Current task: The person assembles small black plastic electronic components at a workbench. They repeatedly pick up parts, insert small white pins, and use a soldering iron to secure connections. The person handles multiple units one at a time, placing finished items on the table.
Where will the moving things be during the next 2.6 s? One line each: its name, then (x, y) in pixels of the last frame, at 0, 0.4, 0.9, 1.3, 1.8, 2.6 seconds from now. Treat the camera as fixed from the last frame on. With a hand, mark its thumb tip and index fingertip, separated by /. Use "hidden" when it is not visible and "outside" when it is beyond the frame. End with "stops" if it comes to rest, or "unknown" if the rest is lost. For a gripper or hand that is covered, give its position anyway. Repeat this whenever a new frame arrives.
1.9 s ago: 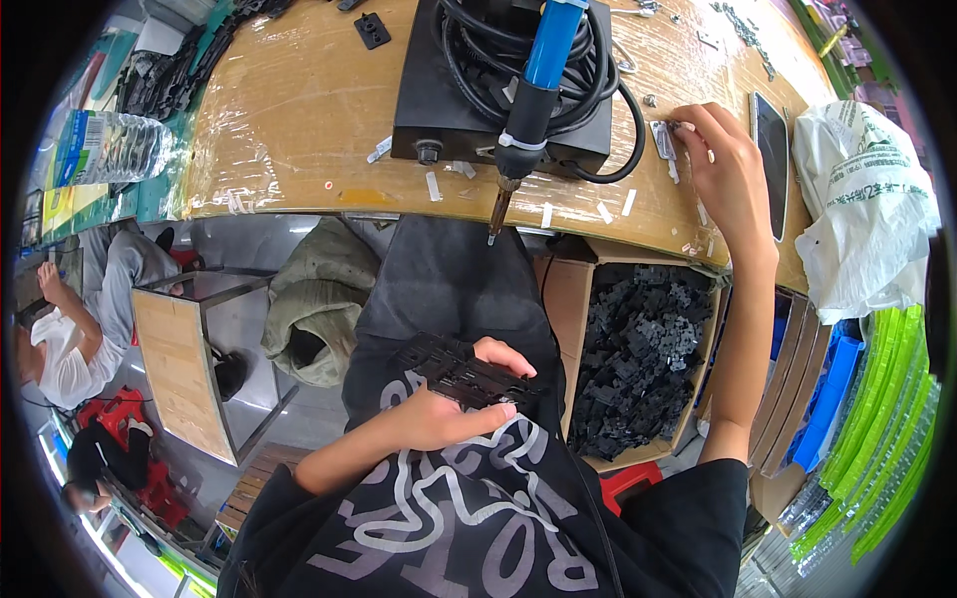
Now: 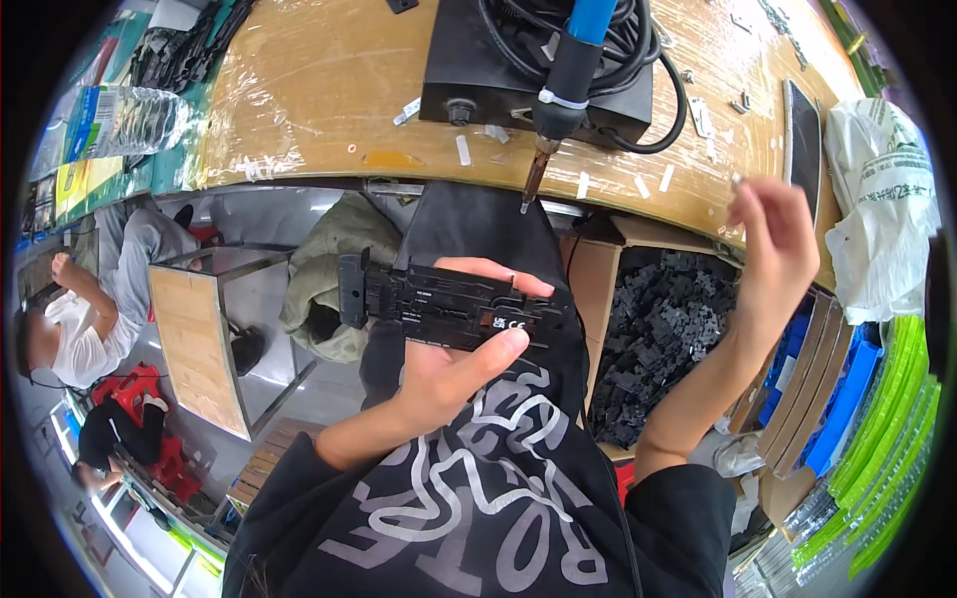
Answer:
black plastic assembly: (453, 308) (461, 320) (474, 343) (475, 358) (489, 406) (491, 372)
small silver metal clip: (736, 182) (598, 313) (580, 318) (581, 326) hidden hidden
left hand: (518, 340)/(502, 273) (536, 343)/(515, 277) (543, 354)/(525, 294) (538, 362)/(538, 312) (553, 385)/(560, 333) (523, 320)/(534, 300)
right hand: (744, 191)/(746, 185) (604, 312)/(622, 293) (584, 324)/(613, 307) (588, 336)/(604, 310) (574, 320)/(580, 299) (549, 293)/(554, 278)

